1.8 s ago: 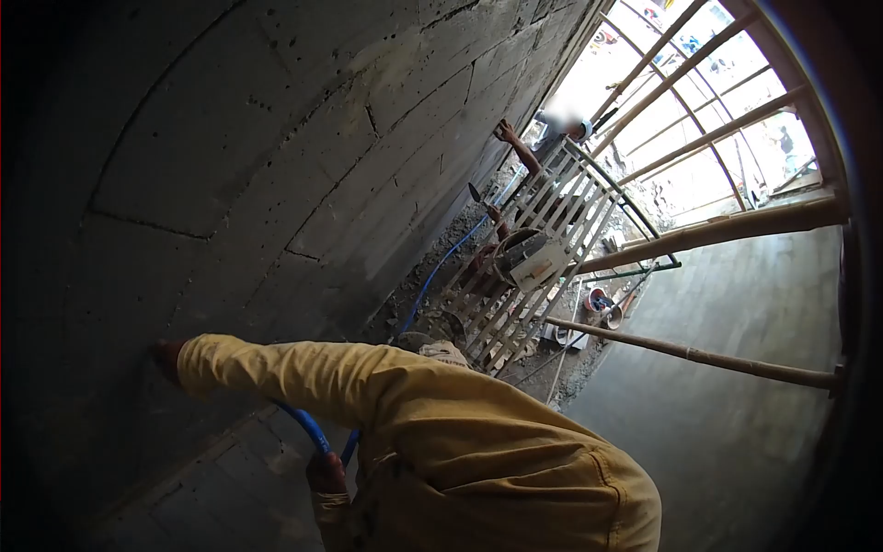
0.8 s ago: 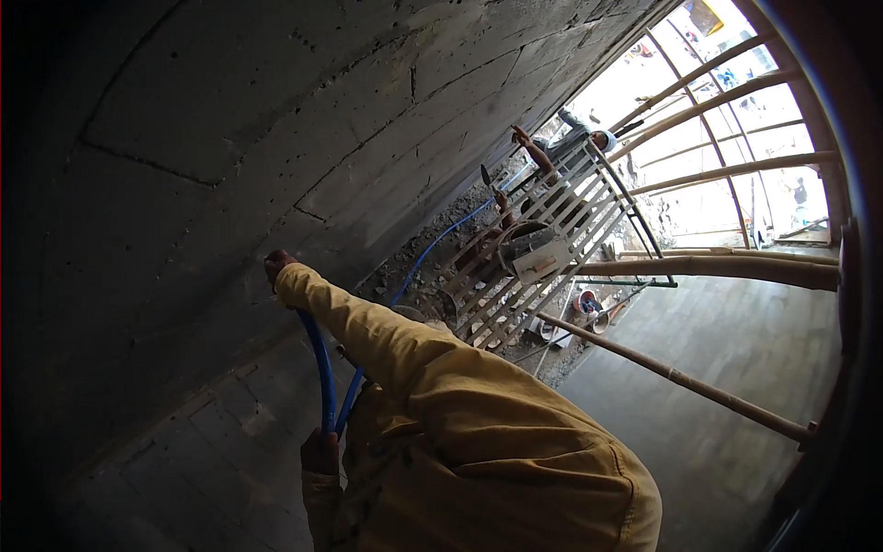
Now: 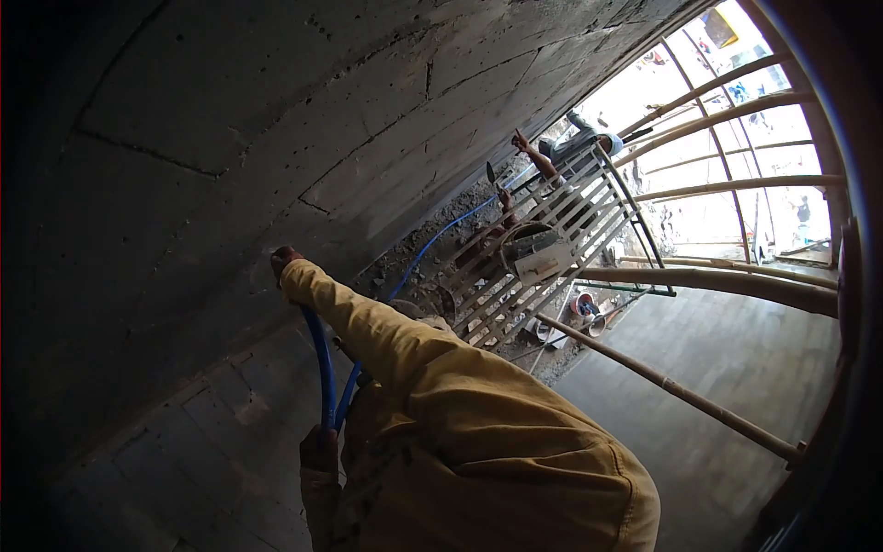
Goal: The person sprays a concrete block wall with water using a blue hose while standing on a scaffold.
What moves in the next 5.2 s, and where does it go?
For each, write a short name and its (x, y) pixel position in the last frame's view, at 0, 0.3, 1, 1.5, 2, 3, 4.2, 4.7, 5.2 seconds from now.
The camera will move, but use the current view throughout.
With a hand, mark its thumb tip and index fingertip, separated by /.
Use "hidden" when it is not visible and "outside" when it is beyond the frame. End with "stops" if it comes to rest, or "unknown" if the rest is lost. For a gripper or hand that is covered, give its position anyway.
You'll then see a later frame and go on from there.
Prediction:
blue hose: (323, 353) (321, 352) (320, 353) (352, 341) (384, 325) (226, 457) (195, 509) (201, 514) (191, 465)
left hand: (333, 429)/(330, 436) (331, 428)/(331, 437) (333, 426)/(330, 434) (345, 417)/(338, 417) (367, 407)/(356, 401) (311, 435)/(321, 425) (259, 446)/(280, 438) (257, 442)/(280, 434) (273, 419)/(292, 413)
right hand: (269, 272)/(274, 262) (277, 287)/(275, 269) (286, 291)/(277, 272) (319, 257)/(315, 241) (349, 238)/(345, 230) (152, 502)/(150, 497) outside outside (148, 522)/(145, 516)

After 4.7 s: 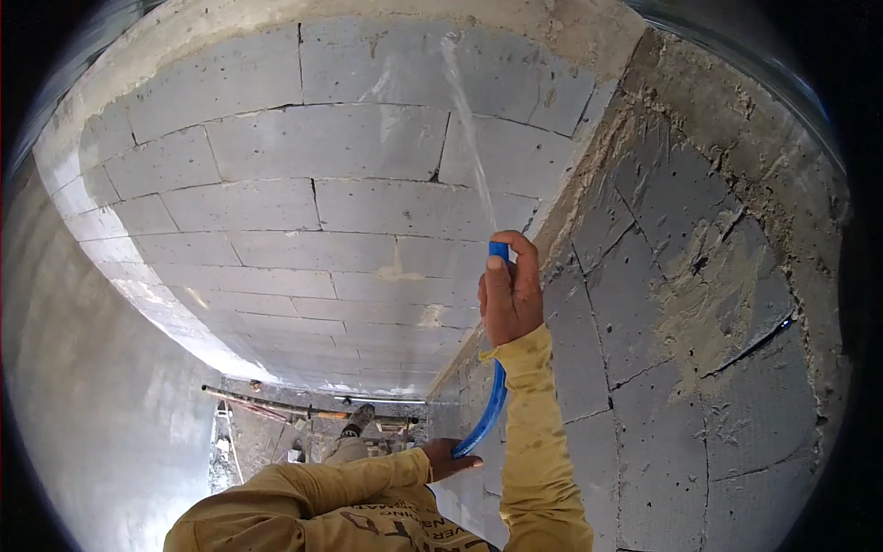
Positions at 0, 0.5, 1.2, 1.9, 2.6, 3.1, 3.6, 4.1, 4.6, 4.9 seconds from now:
blue hose: (498, 386) (524, 409) (514, 437) (498, 447) (483, 458) (435, 385) (371, 345) (329, 326) (272, 312) (275, 315)
left hand: (481, 464)/(460, 463) (482, 485)/(464, 482) (452, 496)/(438, 487) (433, 485)/(420, 481) (415, 491)/(404, 484) (394, 468)/(383, 466) (365, 434)/(357, 440) (344, 416)/(340, 423) (317, 400)/(320, 410) (321, 402)/(325, 412)
right hand: (498, 260)/(497, 244) (538, 289)/(537, 282) (507, 351)/(505, 351) (507, 380)/(505, 383) (485, 395)/(482, 399) (404, 303)/(405, 302) (321, 257)/(326, 257) (276, 236)/(279, 232) (208, 232)/(217, 225) (204, 243)/(213, 236)

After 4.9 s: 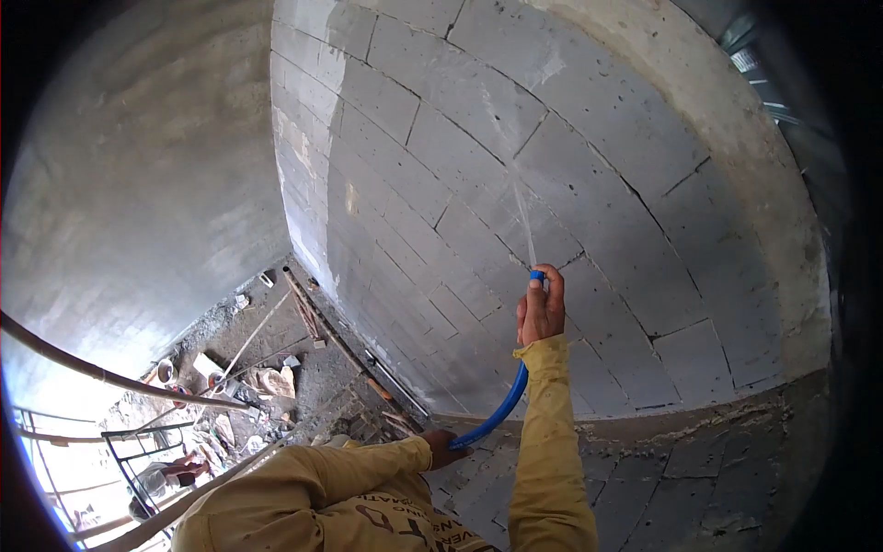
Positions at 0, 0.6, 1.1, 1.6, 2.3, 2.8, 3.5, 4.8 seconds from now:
blue hose: (520, 381) (498, 351) (491, 352) (486, 358) (498, 394) (493, 408) (503, 426) (495, 436)
left hand: (470, 452)/(454, 451) (465, 422)/(447, 427) (464, 427)/(448, 431) (463, 431)/(447, 435) (468, 460)/(451, 459) (460, 466)/(444, 464) (457, 473)/(439, 471) (448, 476)/(429, 473)
right hand: (535, 279)/(536, 271) (539, 242)/(537, 231) (508, 234)/(508, 223) (488, 233)/(490, 225) (476, 274)/(478, 272) (477, 292)/(480, 289) (501, 330)/(502, 331) (507, 345)/(507, 346)

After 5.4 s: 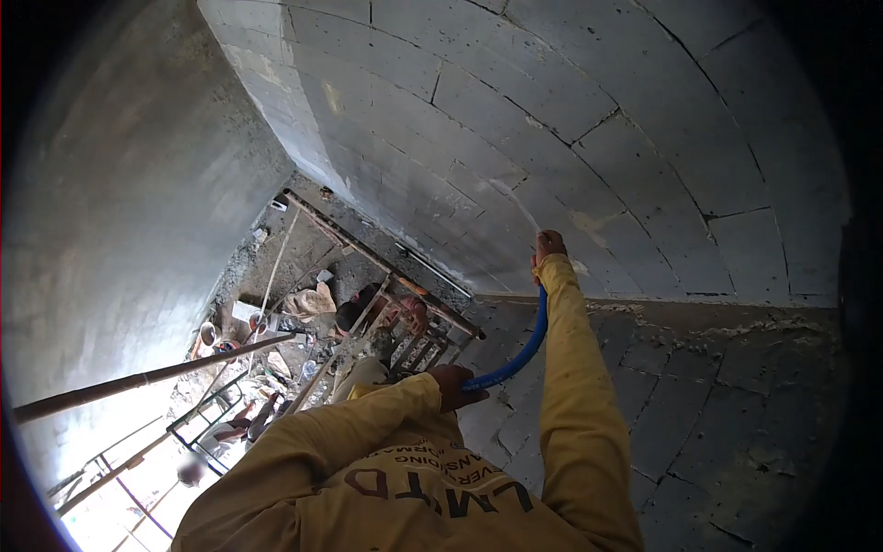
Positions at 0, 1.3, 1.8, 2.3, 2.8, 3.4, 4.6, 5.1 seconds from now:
blue hose: (534, 342) (465, 292) (473, 294) (502, 297) (527, 295) (552, 294) (556, 285) (552, 294)
left hand: (485, 397)/(468, 391) (462, 357)/(445, 363) (461, 365)/(451, 369) (480, 376)/(472, 379) (502, 367)/(495, 371) (524, 368)/(517, 368) (533, 357)/(526, 360) (529, 356)/(521, 360)
right hand: (541, 232)/(541, 233) (418, 167)/(423, 168) (431, 179)/(440, 176) (490, 204)/(495, 209) (525, 199)/(526, 208) (548, 205)/(549, 215) (547, 206)/(548, 219) (540, 208)/(541, 217)

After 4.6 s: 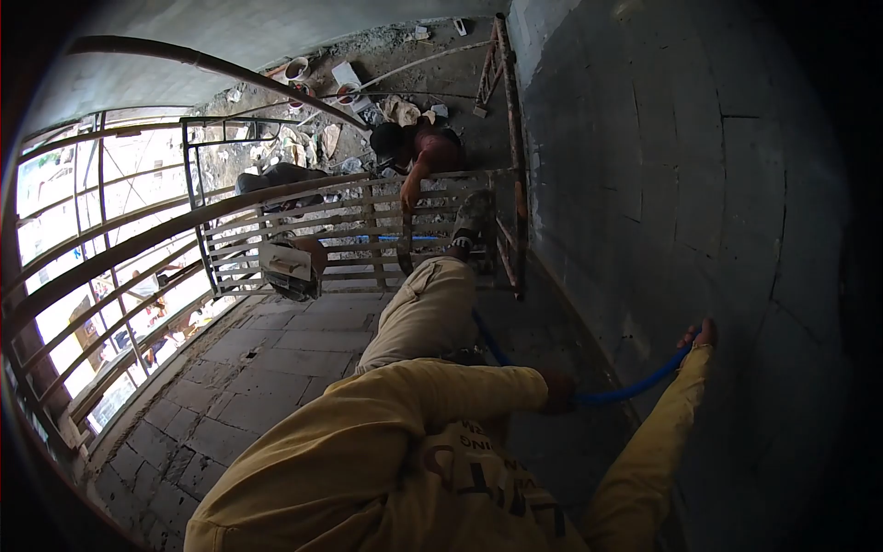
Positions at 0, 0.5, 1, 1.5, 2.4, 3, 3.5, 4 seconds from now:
blue hose: (651, 379) (640, 379) (656, 364) (629, 382) (592, 365) (565, 333) (548, 334) (541, 340)
left hand: (573, 410)/(562, 400) (573, 405)/(559, 395) (591, 395)/(574, 384) (578, 399)/(556, 389) (548, 369)/(534, 357) (527, 339)/(514, 329) (520, 340)/(505, 329) (514, 341)/(499, 330)
right hand: (712, 316)/(699, 324) (704, 308)/(694, 311) (719, 285)/(712, 285) (690, 333)/(685, 335) (652, 334)/(645, 332) (618, 301)/(611, 301) (595, 304)/(589, 306) (584, 316)/(576, 318)

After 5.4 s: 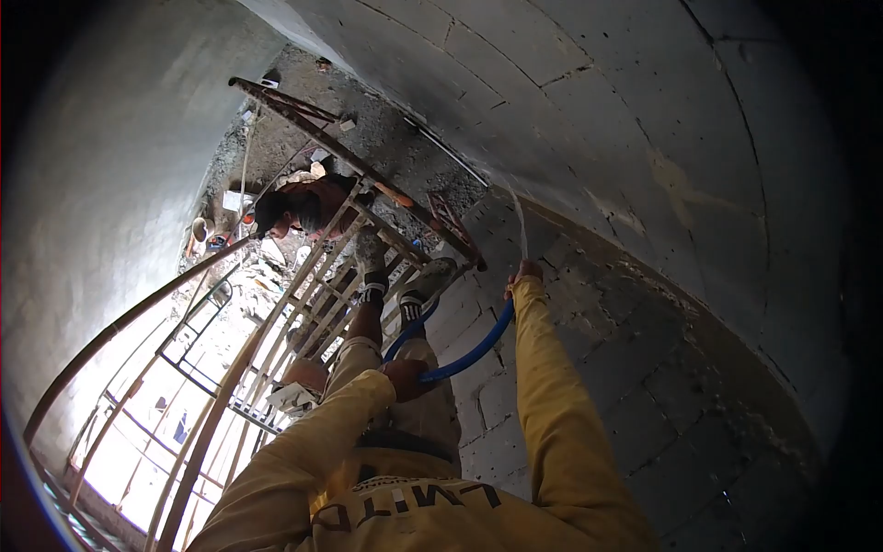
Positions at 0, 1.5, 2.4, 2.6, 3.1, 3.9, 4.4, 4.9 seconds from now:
blue hose: (488, 341) (474, 316) (455, 310) (443, 296) (367, 267) hidden hidden hidden
left hand: (438, 385)/(423, 380) (437, 377)/(426, 372) (432, 374)/(423, 369) (435, 363)/(426, 359) (428, 349)/(425, 331) (308, 427)/(329, 393) (271, 450)/(297, 411) (216, 495)/(258, 439)
right hand: (526, 262)/(518, 267) (481, 200)/(483, 202) (440, 180)/(445, 180) (411, 147)/(420, 145) (154, 1)/outside unknown

